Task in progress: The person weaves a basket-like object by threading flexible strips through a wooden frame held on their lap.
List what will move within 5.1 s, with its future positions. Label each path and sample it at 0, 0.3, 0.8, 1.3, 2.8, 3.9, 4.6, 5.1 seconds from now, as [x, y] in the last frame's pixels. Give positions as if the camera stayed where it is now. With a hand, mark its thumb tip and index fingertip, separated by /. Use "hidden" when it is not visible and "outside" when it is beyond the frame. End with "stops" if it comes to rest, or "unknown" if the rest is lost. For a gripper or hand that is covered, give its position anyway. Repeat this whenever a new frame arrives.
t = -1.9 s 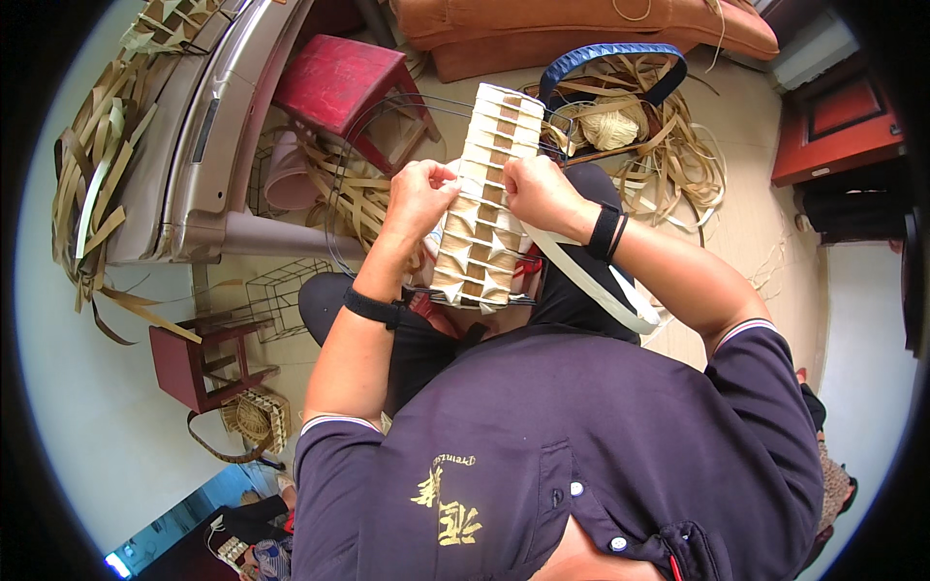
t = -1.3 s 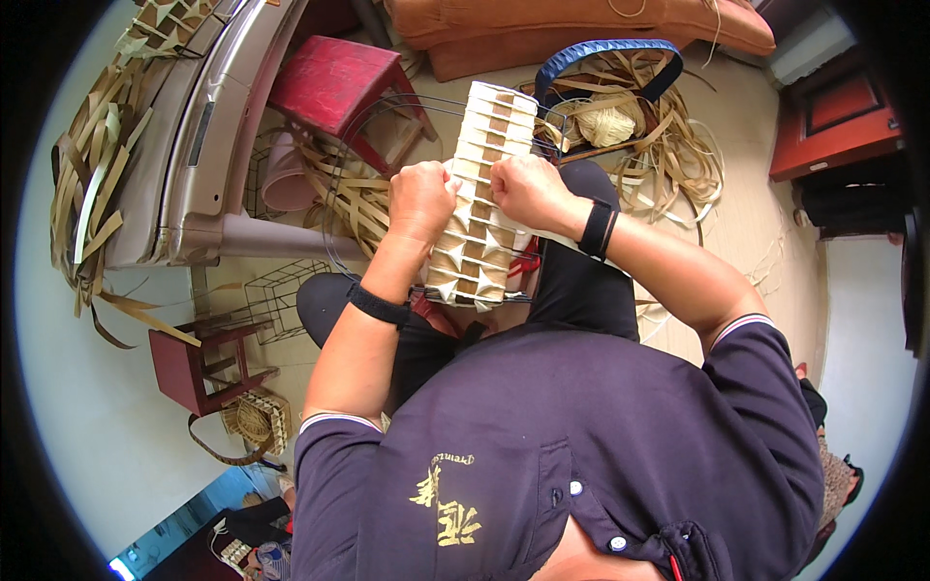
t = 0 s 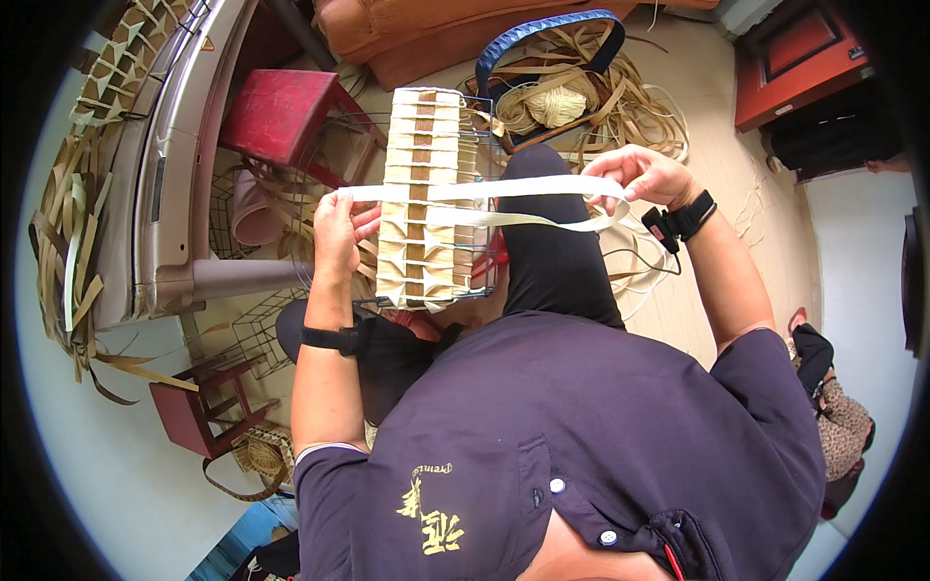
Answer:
long cream weaving strip: [607, 189] [610, 169] [593, 187] [599, 191] [598, 120] [613, 178] [565, 160] [471, 191]
left hand: [345, 187]/[354, 190] [346, 185]/[350, 182] [512, 158]/[526, 139] [493, 131]/[485, 133] [482, 137]/[472, 129] [368, 185]/[375, 192] [309, 188]/[319, 186] [298, 186]/[311, 179]
right hand: [628, 200]/[580, 177] [628, 187]/[594, 158] [607, 197]/[603, 188] [599, 210]/[600, 203] [613, 172]/[628, 191] [638, 191]/[587, 200] [588, 203]/[578, 215] [558, 217]/[543, 207]

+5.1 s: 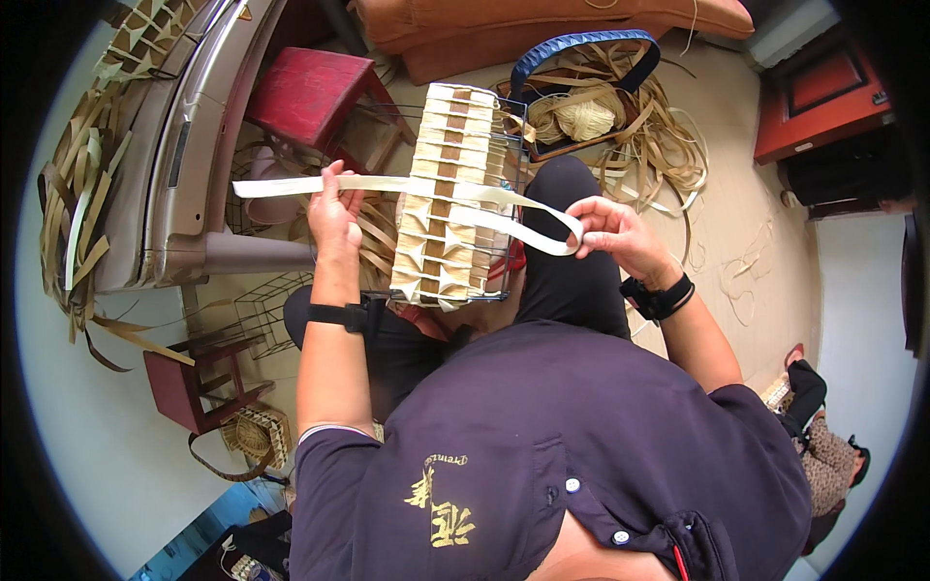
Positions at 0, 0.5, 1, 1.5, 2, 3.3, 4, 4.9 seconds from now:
long cream weaving strip: [501, 195] [392, 183] [398, 187] [366, 184] [356, 185] [355, 184] [248, 258] [257, 216]
left hand: [324, 169]/[337, 163] [347, 176]/[355, 169] [360, 179]/[377, 169] [333, 172]/[345, 166] [379, 173]/[397, 168] [394, 170]/[414, 173] [136, 313]/[132, 296] [408, 166]/[395, 167]
right hand: [585, 230]/[571, 219] [586, 224]/[571, 210] [515, 185]/[493, 181] [514, 205]/[482, 180] [486, 215]/[476, 195] [483, 206]/[479, 197] [484, 206]/[486, 202] [476, 209]/[480, 203]

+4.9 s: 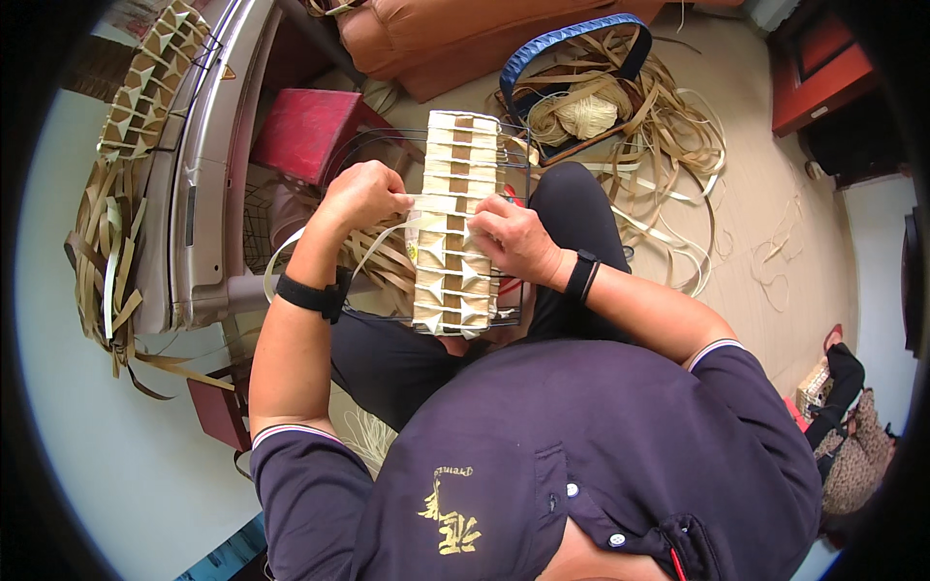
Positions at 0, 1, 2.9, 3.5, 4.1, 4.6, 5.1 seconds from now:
long cream weaving strip: [273, 264] [278, 237] [371, 206] [392, 184] [371, 168] [370, 161] [535, 196]
left hand: [407, 200]/[395, 201] [449, 197]/[432, 194] [363, 220]/[359, 214] [387, 227]/[395, 222] [373, 179]/[363, 167] [401, 186]/[393, 175] [440, 217]/[423, 196]
right hand: [478, 234]/[479, 228] [494, 207]/[490, 199] [614, 199]/[613, 197] [440, 165]/[414, 155] [420, 155]/[415, 152] [513, 201]/[529, 193] [589, 201]/[596, 196]

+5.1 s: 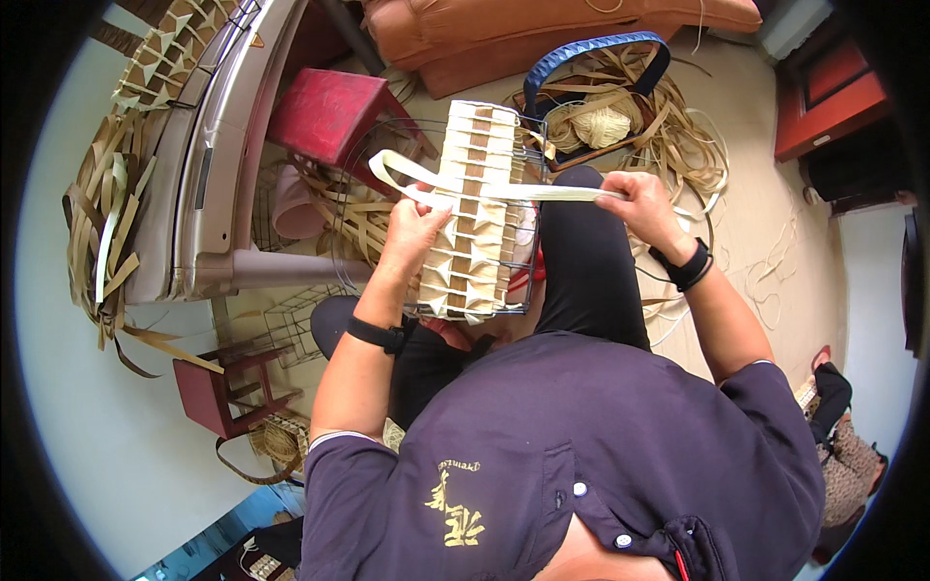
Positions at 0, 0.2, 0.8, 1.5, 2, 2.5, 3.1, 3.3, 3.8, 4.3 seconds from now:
long cream weaving strip: [545, 192] [573, 190] [518, 206] [555, 208] [524, 201] [510, 198] [517, 198] [520, 197] [576, 196] [661, 156]
left hand: [449, 206]/[432, 186] [438, 203]/[432, 182] [445, 206]/[437, 184] [455, 201]/[445, 178] [454, 195]/[451, 192] [457, 196]/[452, 191] [456, 196]/[453, 194] [457, 196]/[454, 191] [454, 196]/[463, 185] [453, 199]/[463, 186]
right hand: [597, 200]/[604, 195] [646, 194]/[656, 193] [528, 212]/[550, 207] [581, 212]/[587, 205] [537, 201]/[549, 202] [527, 198]/[541, 198] [537, 202]/[547, 201] [537, 200]/[549, 198] [589, 201]/[572, 200] [778, 125]/[766, 111]

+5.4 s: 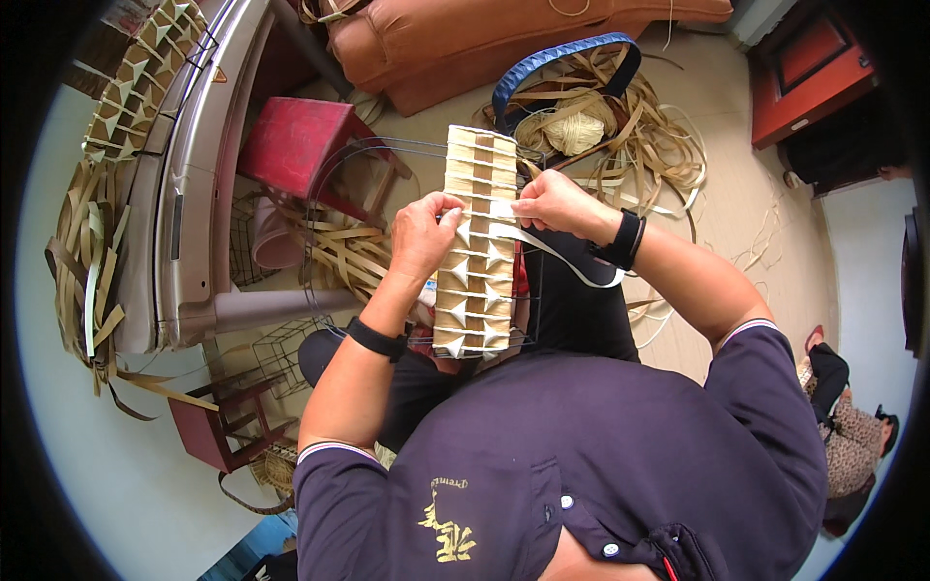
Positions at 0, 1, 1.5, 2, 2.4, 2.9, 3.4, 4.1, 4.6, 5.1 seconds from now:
long cream weaving strip: [581, 276] [601, 223] [600, 216] [594, 267] [598, 218] [406, 189] [370, 186] [370, 190] [326, 190] [272, 184]
left hand: [455, 209]/[452, 205] [446, 197]/[440, 197] [451, 204]/[440, 196] [423, 197]/[420, 199] [405, 201]/[413, 202] [313, 185]/[314, 182] [413, 181]/[428, 178] [424, 187]/[439, 186] [241, 183]/[249, 169] [122, 165]/[123, 150]
right hand: [514, 210]/[529, 223] [492, 206]/[499, 205] [505, 204]/[495, 197] [537, 203]/[533, 188] [539, 164]/[509, 154] [525, 167]/[481, 171] [524, 169]/[482, 170] [527, 171]/[483, 171] [524, 172]/[482, 173] [518, 173]/[477, 174]

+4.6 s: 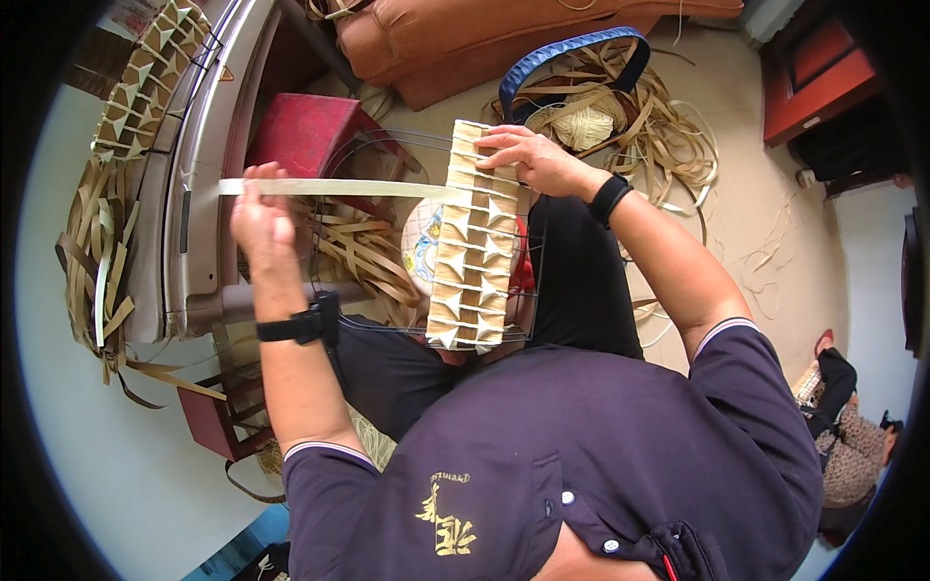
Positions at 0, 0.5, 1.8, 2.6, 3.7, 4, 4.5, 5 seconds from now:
long cream weaving strip: [327, 186] [275, 180] [303, 191] [300, 200] [336, 145] [327, 159] [340, 160] [326, 154]
left hand: [244, 180]/[252, 166] [129, 166]/[130, 152] [450, 181]/[437, 174] [446, 179]/[439, 174] [326, 166]/[335, 152] [327, 180]/[348, 157] [326, 162]/[324, 156] [438, 184]/[426, 167]
right hand: [523, 166]/[480, 167] [516, 167]/[475, 168] [508, 171]/[474, 169] [510, 176]/[473, 169] [485, 178]/[472, 171] [449, 168]/[447, 159] [450, 158]/[457, 156] [441, 160]/[448, 156]

